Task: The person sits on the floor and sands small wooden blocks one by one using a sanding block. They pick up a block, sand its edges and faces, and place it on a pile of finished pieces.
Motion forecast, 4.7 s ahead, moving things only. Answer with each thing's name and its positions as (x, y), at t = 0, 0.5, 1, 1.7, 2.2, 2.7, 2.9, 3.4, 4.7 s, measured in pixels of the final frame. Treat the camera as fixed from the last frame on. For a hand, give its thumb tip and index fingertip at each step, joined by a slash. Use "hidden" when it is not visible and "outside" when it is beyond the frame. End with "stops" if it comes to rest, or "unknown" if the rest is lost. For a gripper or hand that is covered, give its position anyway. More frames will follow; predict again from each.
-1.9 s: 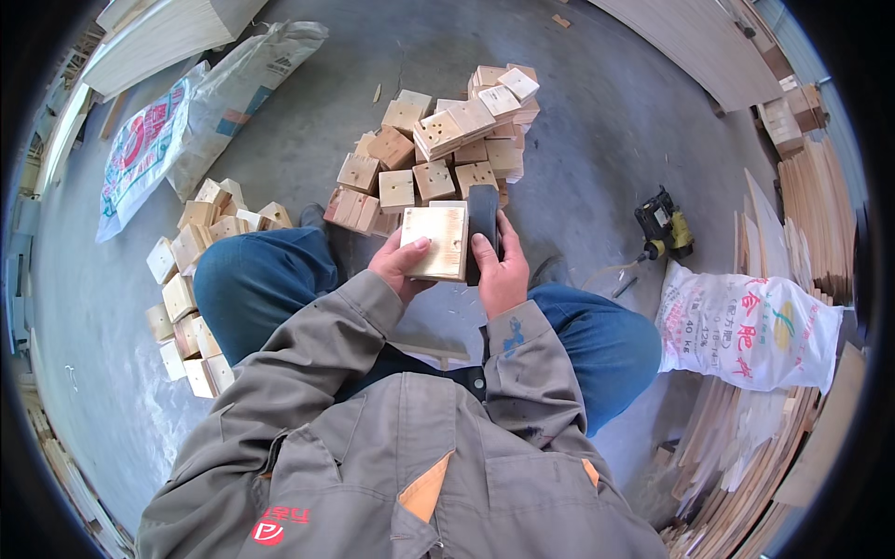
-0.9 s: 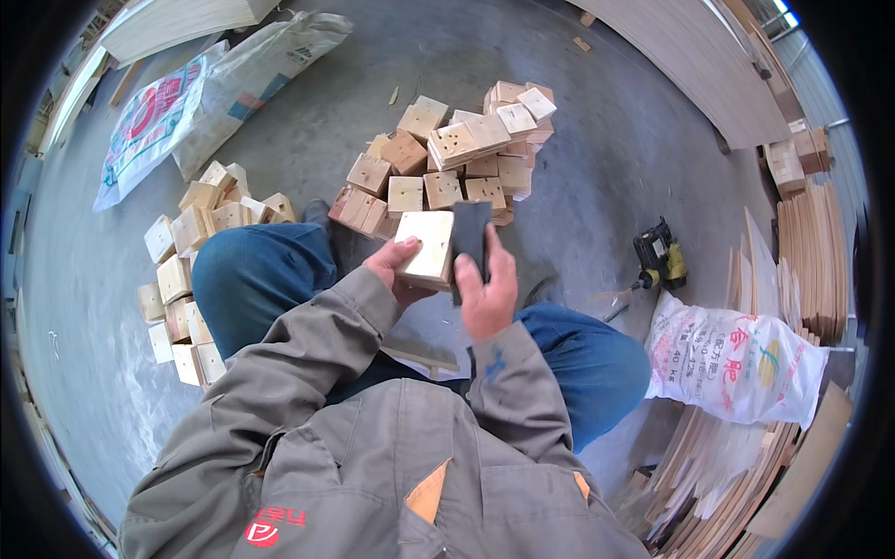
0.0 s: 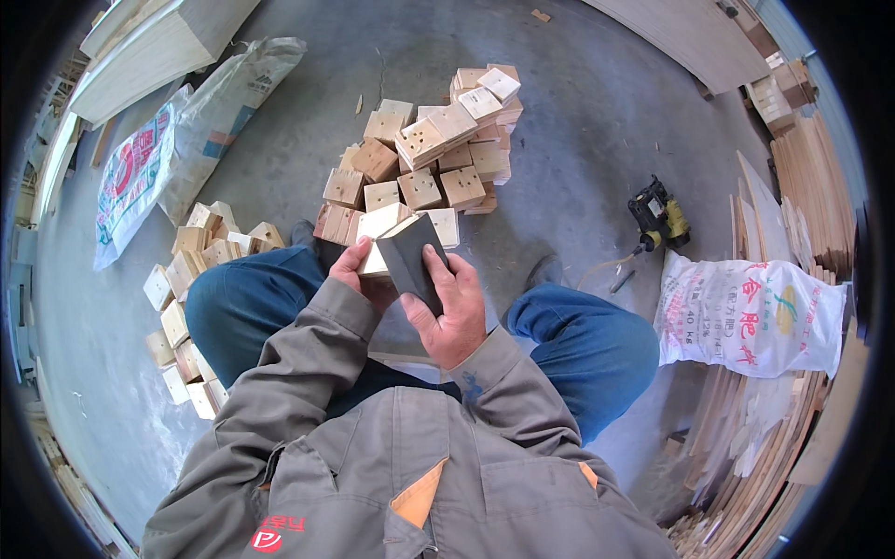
dark gray sanding block: (414, 261) (498, 235) (428, 243) (472, 237) (470, 237) (478, 245) (461, 253) (459, 247) (465, 243)
square layered wooden block: (385, 239) (412, 249) (387, 241) (409, 251) (397, 251) (400, 267) (399, 267) (404, 258) (416, 261)
left hand: (366, 236)/(395, 230) (375, 240)/(411, 232) (366, 235)/(394, 227) (369, 235)/(414, 230) (368, 229)/(416, 227) (364, 236)/(409, 234) (360, 237)/(402, 229) (358, 225)/(404, 220) (395, 257)/(416, 239)
right hand: (409, 301)/(431, 251) (495, 241)/(512, 227) (426, 279)/(446, 233) (478, 246)/(487, 210) (481, 247)/(480, 210) (489, 251)/(481, 219) (472, 259)/(464, 228) (467, 250)/(463, 228) (467, 246)/(474, 230)

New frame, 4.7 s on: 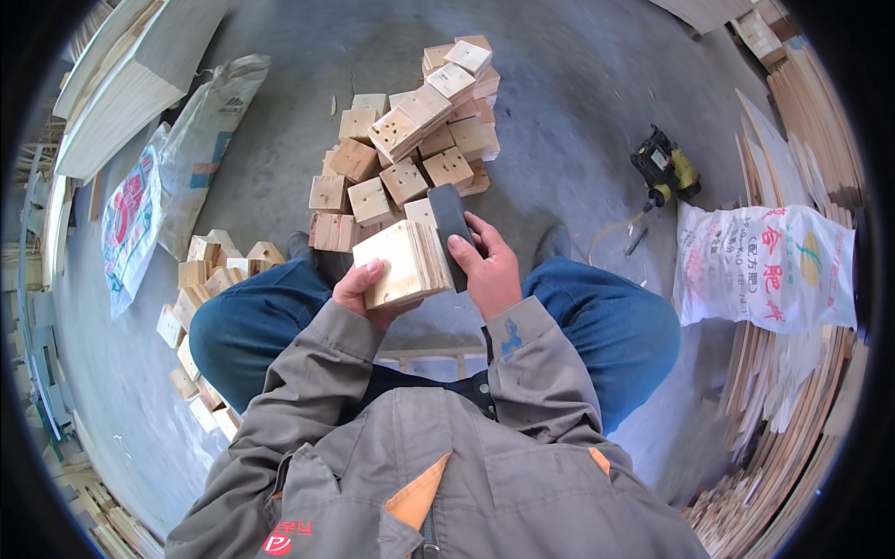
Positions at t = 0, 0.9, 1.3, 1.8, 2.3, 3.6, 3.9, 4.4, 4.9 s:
dark gray sanding block: (452, 235) (481, 222) (431, 248) (480, 237) (469, 244) (492, 279) (489, 287) stops
square layered wooden block: (401, 264) (417, 272) (404, 271) (347, 245) (178, 419) (365, 417) (363, 414) (354, 420) (354, 420)
left hand: (375, 265)/(400, 239) (425, 306)/(378, 219) (426, 300)/(379, 226) (359, 258)/(312, 206) (177, 426)/(160, 400) (372, 421)/(345, 419) (366, 415)/(348, 411) (361, 425)/(351, 423) (346, 427)/(339, 429)
right hand: (452, 239)/(461, 218) (481, 225)/(490, 206) (437, 275)/(447, 232) (477, 247)/(488, 224) (470, 250)/(475, 223) (479, 282)/(485, 255) (475, 291)/(483, 264) (471, 291)/(477, 264) unknown

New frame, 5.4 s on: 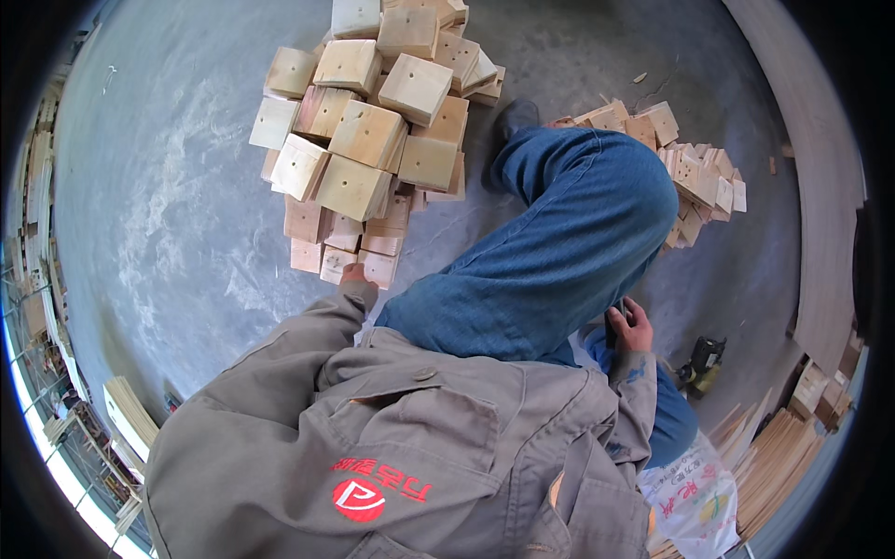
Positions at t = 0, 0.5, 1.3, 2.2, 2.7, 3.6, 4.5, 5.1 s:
dark gray sanding block: (621, 307) (623, 305) (718, 369) (713, 382) (709, 373) (701, 358) (676, 303) (682, 302)
square layered wooden block: (634, 234) (634, 234) (634, 234) (634, 234) (632, 232) (667, 275) (656, 273) (669, 282)
left hand: (373, 281)/(366, 263) (392, 299)/(390, 287) (454, 108)/(452, 94) (595, 231)/(629, 199) (602, 226)/(626, 203) (664, 235)/(642, 247) (649, 250)/(630, 248) (650, 284)/(649, 250)

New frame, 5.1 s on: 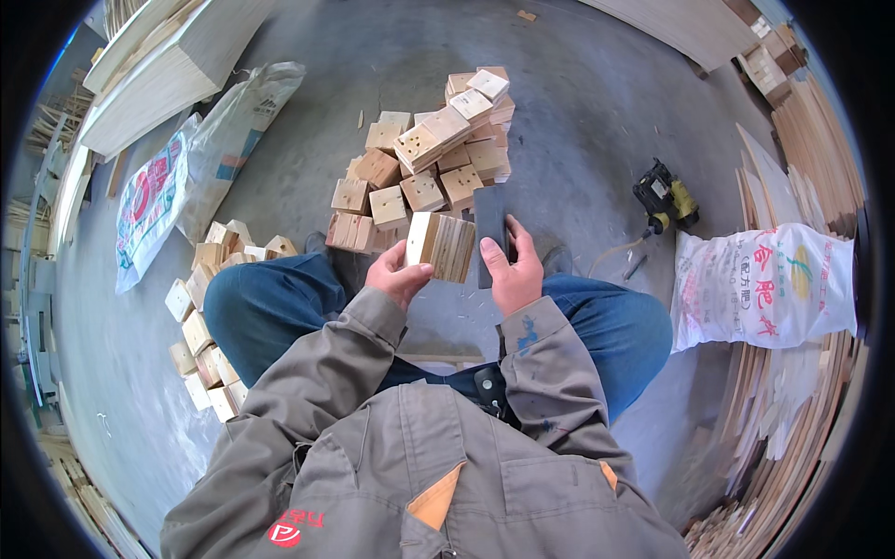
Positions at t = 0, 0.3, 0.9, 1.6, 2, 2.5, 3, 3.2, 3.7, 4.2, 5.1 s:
dark gray sanding block: (491, 233) (496, 231) (491, 233) (473, 244) (478, 248) (505, 237) (473, 250) (465, 269) (509, 235) (480, 243) (496, 252)
square layered wooden block: (441, 246) (447, 247) (447, 248) (427, 239) (432, 243) (416, 231) (430, 241) (402, 225) (448, 249) (446, 261) (453, 264)
left hand: (430, 268)/(426, 239) (411, 248)/(419, 240) (411, 248)/(443, 243) (408, 241)/(419, 238) (411, 241)/(420, 241) (400, 231)/(401, 231) (419, 244)/(418, 237) (390, 232)/(391, 227) (439, 273)/(425, 223) (445, 294)/(431, 229) (444, 297)/(440, 233)
right hand: (487, 242)/(508, 219) (494, 238)/(502, 218) (493, 237)/(494, 217) (471, 256)/(492, 225) (477, 258)/(493, 231) (503, 241)/(512, 226) (474, 260)/(487, 234) (468, 273)/(476, 244) (509, 239)/(517, 221) (483, 260)/(497, 224) (497, 255)/(510, 236)

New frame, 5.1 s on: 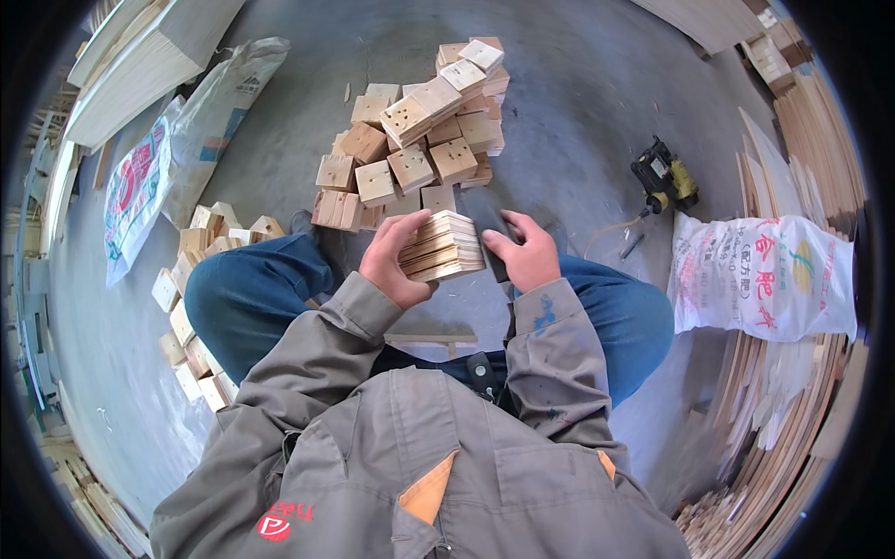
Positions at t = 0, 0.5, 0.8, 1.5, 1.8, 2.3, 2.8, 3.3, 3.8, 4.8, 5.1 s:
dark gray sanding block: (488, 231) (505, 223) (484, 234) (485, 234) (490, 246) (502, 214) (496, 227) (474, 238) (479, 236) (490, 246) (507, 245)
left hand: (433, 281)/(427, 212) (433, 274)/(415, 205) (434, 256)/(395, 189) (439, 241)/(415, 204) (450, 260)/(415, 200) (430, 266)/(417, 216) (423, 267)/(429, 225) (421, 269)/(433, 227) (422, 267)/(441, 229) (424, 267)/(450, 237) (424, 269)/(453, 240)
right hand: (489, 235)/(504, 214) (509, 219)/(514, 203) (489, 229)/(485, 217) (491, 224)/(484, 217) (497, 220)/(490, 212) (506, 216)/(513, 199) (493, 236)/(510, 213) (473, 250)/(492, 217) (478, 253)/(496, 220) (494, 258)/(509, 230) (509, 251)/(526, 224)

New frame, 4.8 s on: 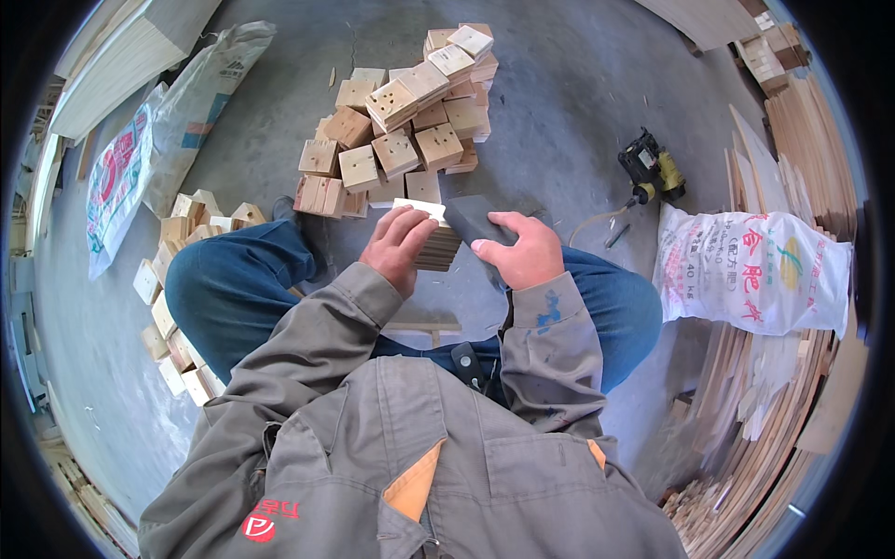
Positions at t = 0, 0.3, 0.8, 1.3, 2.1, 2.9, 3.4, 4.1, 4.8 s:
dark gray sanding block: (477, 233) (494, 232) (486, 232) (480, 234) (518, 187) (510, 213) (494, 201) (486, 211) (486, 215)
square layered wooden block: (431, 233) (436, 235) (437, 236) (437, 237) (331, 172) (297, 439) (299, 426) (298, 416) (285, 421)
left hand: (409, 254)/(436, 224) (409, 257)/(439, 226) (412, 255)/(439, 226) (411, 256)/(438, 227) (338, 222)/(283, 170) (299, 450)/(284, 437) (295, 436)/(291, 429) (294, 422)/(291, 420) (303, 421)/(271, 426)
right hand: (481, 245)/(497, 217) (497, 239)/(513, 212) (488, 239)/(504, 213) (484, 239)/(498, 213) (515, 198)/(533, 177) (497, 201)/(510, 178) (494, 206)/(509, 184) (483, 214)/(494, 193) (484, 218)/(496, 195)

